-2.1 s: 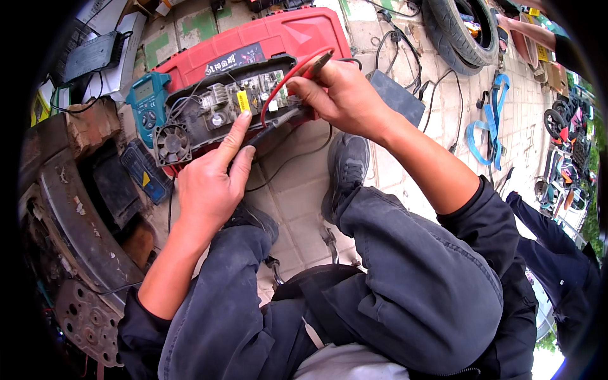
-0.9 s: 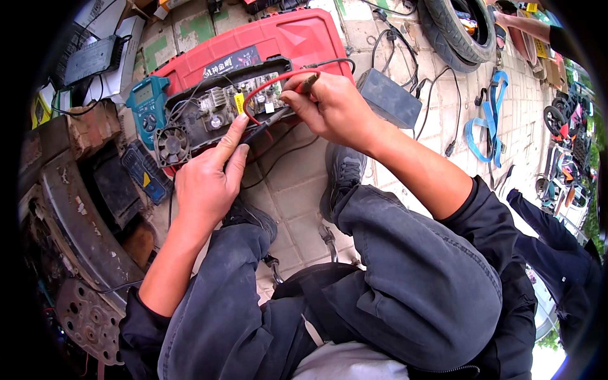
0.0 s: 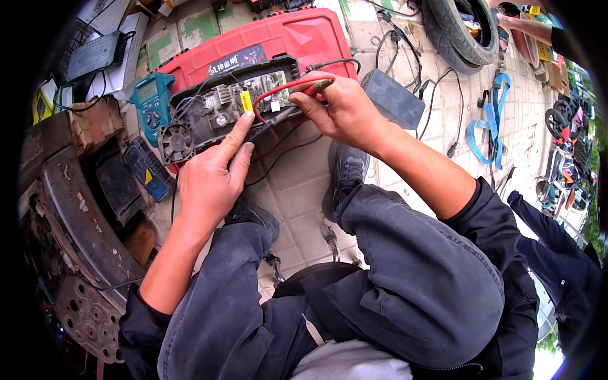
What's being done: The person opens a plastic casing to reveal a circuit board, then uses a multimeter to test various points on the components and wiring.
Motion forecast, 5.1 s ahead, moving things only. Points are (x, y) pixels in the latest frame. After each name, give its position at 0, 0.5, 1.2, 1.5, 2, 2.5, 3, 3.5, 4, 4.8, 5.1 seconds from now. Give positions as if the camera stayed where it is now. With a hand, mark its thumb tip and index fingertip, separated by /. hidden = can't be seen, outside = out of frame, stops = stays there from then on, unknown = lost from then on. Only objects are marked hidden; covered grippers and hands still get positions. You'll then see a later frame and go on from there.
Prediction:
red multimeter probe: (312, 89) (319, 79) (285, 59) (287, 59) (300, 62) (327, 143) (366, 150) (334, 157) (302, 165) (317, 156) (269, 157)
black multimeter probe: (273, 123) (269, 125) (273, 120) (272, 121) (271, 118) (291, 164) (350, 157) (317, 184) (287, 209) (294, 184) hidden
teal multimeter: (152, 104) (152, 104) (152, 104) (152, 104) (152, 104) (152, 104) (152, 104) (152, 104) (152, 104) (151, 115) (121, 230)
left hand: (249, 150)/(251, 115) (249, 150)/(249, 114) (248, 149)/(252, 116) (248, 149)/(251, 116) (244, 148)/(246, 114) (281, 179)/(280, 169) (267, 195)/(279, 158) (316, 212)/(329, 172) (222, 171)/(219, 167) (142, 272)/(161, 249) unknown
right hand: (293, 101)/(295, 94) (295, 90)/(299, 90) (271, 76)/(293, 75) (271, 77)/(288, 74) (288, 73)/(291, 71) (326, 189)/(317, 156) (357, 168)/(357, 156) (304, 209)/(286, 182) (399, 124)/(385, 128) (357, 153)/(342, 148) (320, 224)/(302, 203)

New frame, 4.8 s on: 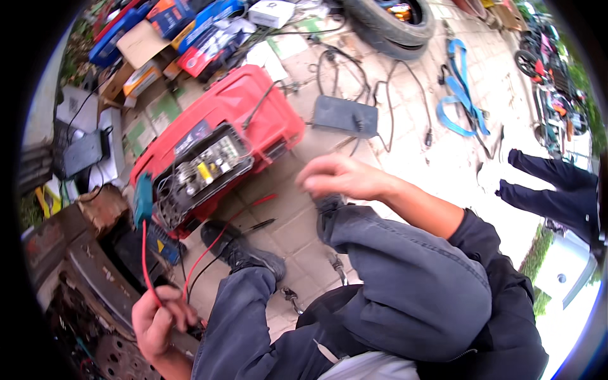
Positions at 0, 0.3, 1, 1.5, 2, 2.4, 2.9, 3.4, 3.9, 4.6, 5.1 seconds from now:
black charger casing with circuit board: (201, 174) (201, 174) (201, 174) (201, 174) (201, 174) (198, 174) (200, 179) (197, 168) (178, 229) stops
red multimeter probe: (264, 199) (217, 214) (63, 264) hidden hidden hidden hidden hidden hidden hidden hidden
teal multimeter: (143, 199) (142, 288) hidden (114, 189) (130, 214) stops
left hand: (160, 312)/(173, 295) (87, 365)/(85, 349) unknown
right hand: (307, 183)/(299, 183) (289, 252)/(274, 238) (298, 229)/(286, 220) (300, 226)/(288, 214) (276, 187)/(267, 172) (258, 162)/(249, 153) (255, 166)/(251, 154) (242, 150)/(229, 122) (309, 143)/(289, 115) outside (267, 343)/(256, 328)

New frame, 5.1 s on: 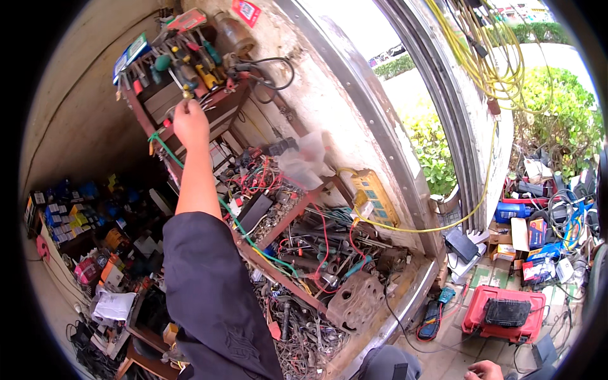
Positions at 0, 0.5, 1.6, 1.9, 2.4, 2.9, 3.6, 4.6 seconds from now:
right hand: (466, 375)/(468, 369) outside (446, 374)/(451, 367) (444, 373)/(451, 364) outside outside outside/(468, 379) (496, 349)/(494, 357)

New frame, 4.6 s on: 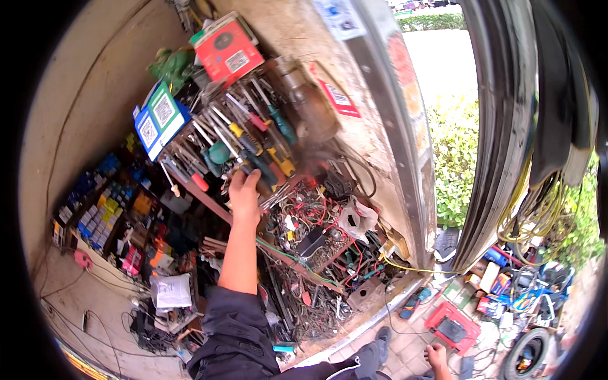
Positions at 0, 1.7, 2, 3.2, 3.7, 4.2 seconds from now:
screwdriver: hidden hidden hidden (419, 362) (439, 376) hidden
right hand: (428, 347)/(426, 350) (464, 379)/outside (446, 372)/(445, 374) (417, 364)/(421, 361) (435, 376)/(440, 374) (455, 346)/(458, 341)

